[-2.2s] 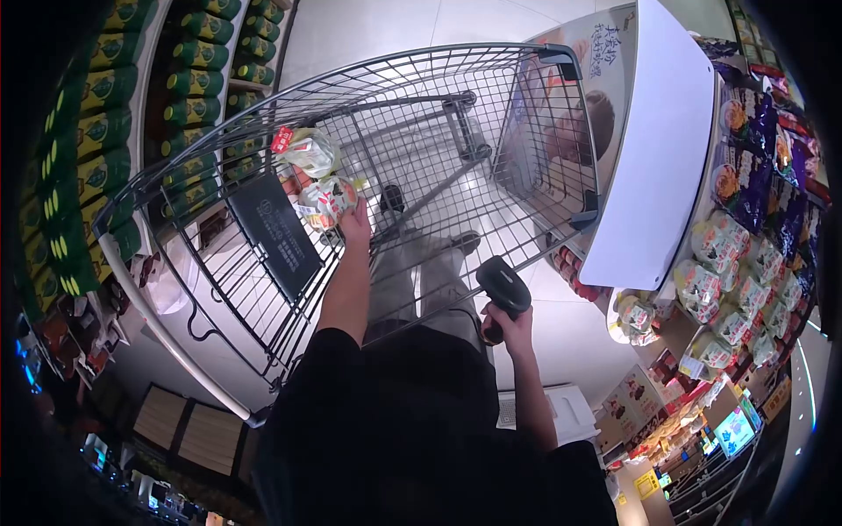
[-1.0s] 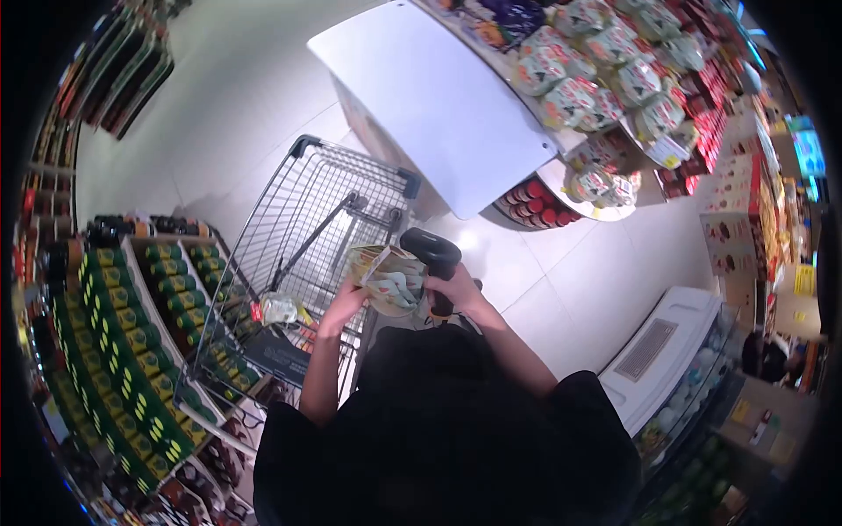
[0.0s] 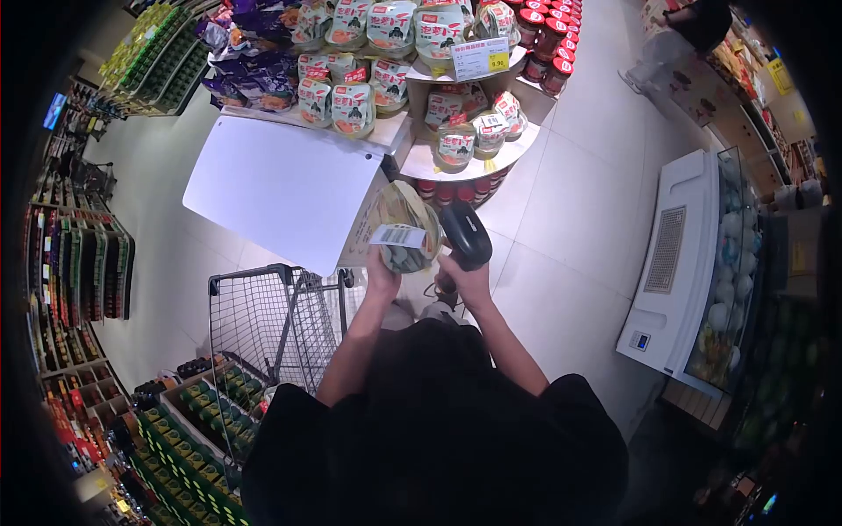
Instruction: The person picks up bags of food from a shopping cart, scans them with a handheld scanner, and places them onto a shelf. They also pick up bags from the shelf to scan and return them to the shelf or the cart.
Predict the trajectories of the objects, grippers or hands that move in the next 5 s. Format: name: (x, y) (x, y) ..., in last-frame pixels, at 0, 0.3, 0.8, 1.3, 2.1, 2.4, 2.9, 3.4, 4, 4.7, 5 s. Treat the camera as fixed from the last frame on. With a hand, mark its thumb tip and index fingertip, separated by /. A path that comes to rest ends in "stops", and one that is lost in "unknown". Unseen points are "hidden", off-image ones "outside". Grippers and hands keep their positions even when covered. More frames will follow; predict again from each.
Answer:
black handheld barcode scanner: (463, 237) (496, 215) (438, 156) (438, 134) (495, 147) (504, 155) (501, 154) (531, 150) (527, 134) (536, 160) (542, 175)
pickled radish pouch with barcode label: (404, 227) (399, 202) (403, 179) (404, 162) (423, 168) (419, 157) (420, 141) stops
left hand: (374, 236)/(391, 224) (367, 201)/(387, 199) (383, 173)/(402, 175) (388, 155)/(405, 160) (405, 184)/(402, 181) (407, 174)/(407, 176) (415, 158)/(412, 159) (413, 164)/(407, 160) (417, 158)/(406, 155) (415, 161)/(412, 166) (415, 166)/(408, 171)
right hand: (438, 260)/(448, 243) (481, 239)/(478, 228) (441, 178)/(443, 169) (445, 149)/(444, 144) (502, 155)/(503, 158) (510, 163)/(510, 166) (505, 163)/(504, 165) (518, 153)/(521, 155) (515, 133)/(517, 137) (525, 163)/(527, 166) (532, 183)/(536, 182)

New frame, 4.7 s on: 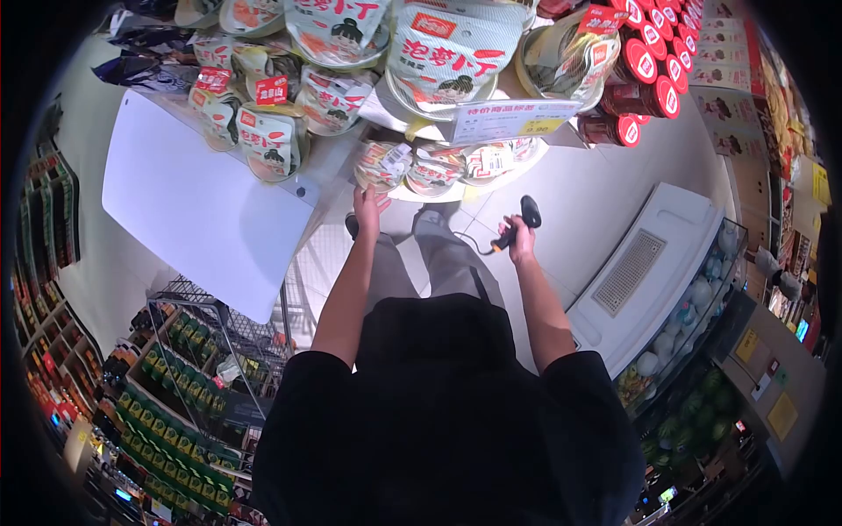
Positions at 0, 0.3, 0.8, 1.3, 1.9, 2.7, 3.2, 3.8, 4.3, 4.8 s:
black handheld barcode scanner: (528, 214) (527, 242) (441, 256) (395, 249) (416, 238) (418, 227) (398, 225) (335, 212) (307, 204) (308, 201)
left hand: (369, 183)/(365, 180) (367, 192)/(359, 187) (317, 285)/(317, 277) (235, 248)/(204, 231) (230, 153)/(180, 106) (224, 145)/(175, 112) (224, 146)/(180, 116) (236, 167)/(208, 150) (281, 172)/(219, 129) (276, 176)/(218, 142)
right hand: (513, 216)/(514, 215) (510, 251)/(516, 243) (438, 275)/(440, 269) (390, 268)/(394, 265) (402, 256)/(404, 254) (403, 246)/(406, 247) (385, 245)/(389, 245) (320, 232)/(331, 219) (306, 224)/(308, 206) (316, 222)/(314, 206)

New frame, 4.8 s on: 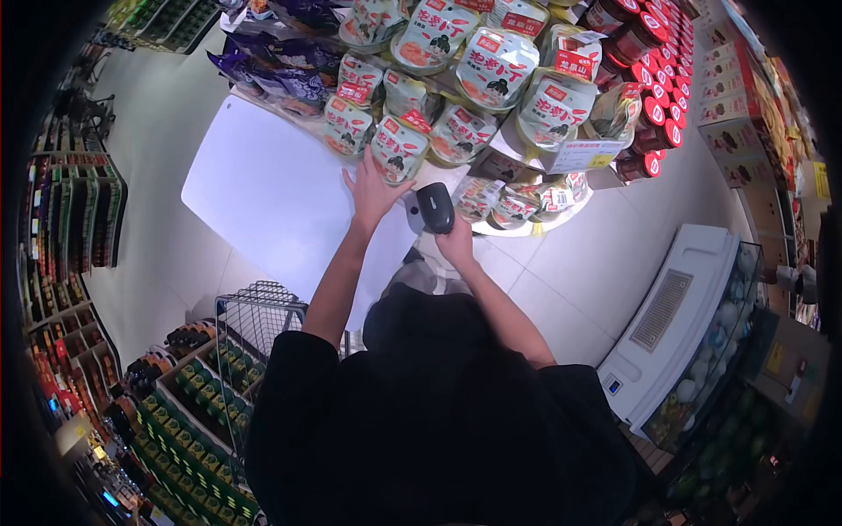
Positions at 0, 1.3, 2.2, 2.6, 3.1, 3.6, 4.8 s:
left hand: (414, 184)/(366, 147) (302, 126)/(284, 134) (296, 123)/(301, 133) (314, 134)/(286, 126) (365, 152)/(323, 111) (351, 154)/(316, 112) (394, 182)/(347, 149)

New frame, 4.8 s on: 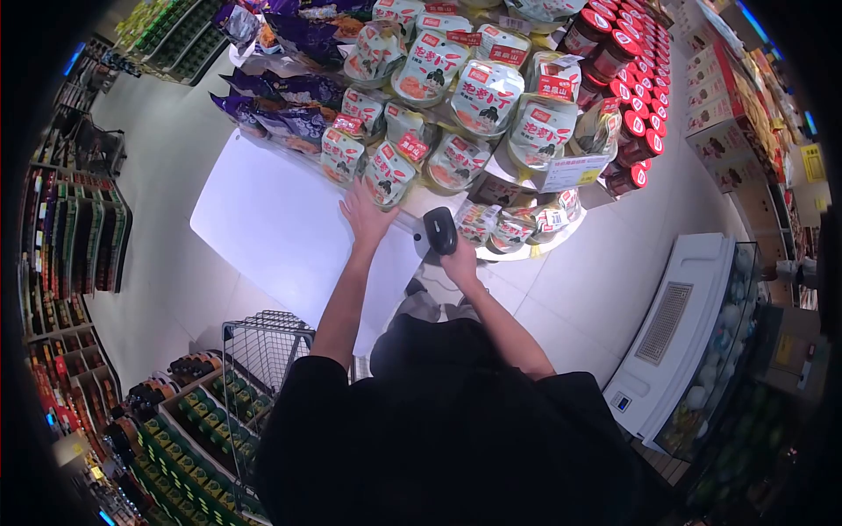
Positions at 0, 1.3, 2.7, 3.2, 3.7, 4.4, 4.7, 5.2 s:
black handheld barcode scanner: (441, 231) (382, 374) (356, 427) (351, 429) (353, 489) outside (450, 506) (450, 449)
pickled radish pouch with red tag: hidden (276, 459) (271, 429) (278, 433) (287, 458) (404, 489) (395, 478) (386, 439)
left hand: (398, 208)/(354, 177) (322, 444)/(316, 440) (285, 415)/(292, 432) (292, 427)/(292, 422) (310, 484)/(302, 463) (393, 473)/(395, 440) (389, 464)/(403, 431) (367, 435)/(399, 403)
right hand: (446, 248)/(447, 236) (390, 388)/(389, 381) (358, 440)/(362, 432) (353, 444)/(354, 434) (353, 499)/(354, 493) outside (439, 515)/(441, 512) (436, 463)/(440, 457)

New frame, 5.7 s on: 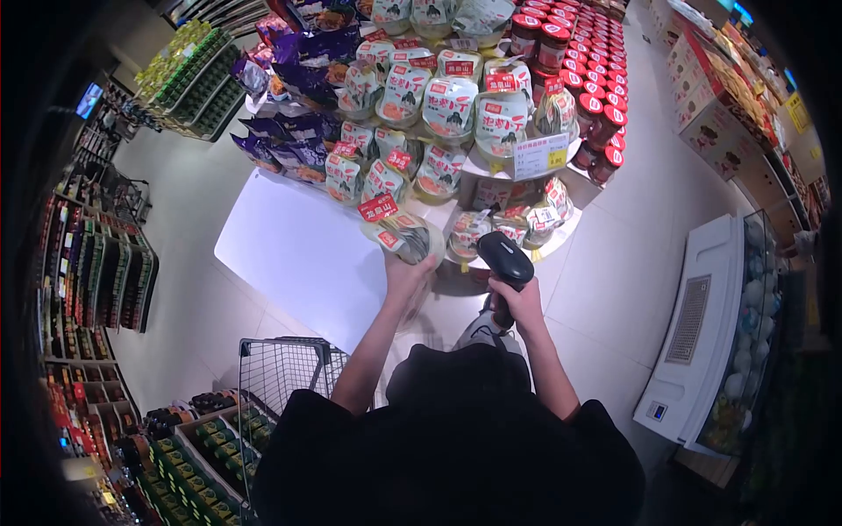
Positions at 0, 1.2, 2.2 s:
black handheld barcode scanner: (505, 259) (503, 217) (394, 329)
pickled radish pouch with red tag: (403, 234) (434, 187) (406, 207)
left hand: (432, 255)/(407, 234) (445, 208)/(404, 194) (337, 376)/(327, 372)
right hand: (493, 282)/(494, 279) (505, 234)/(505, 233) (411, 341)/(413, 334)

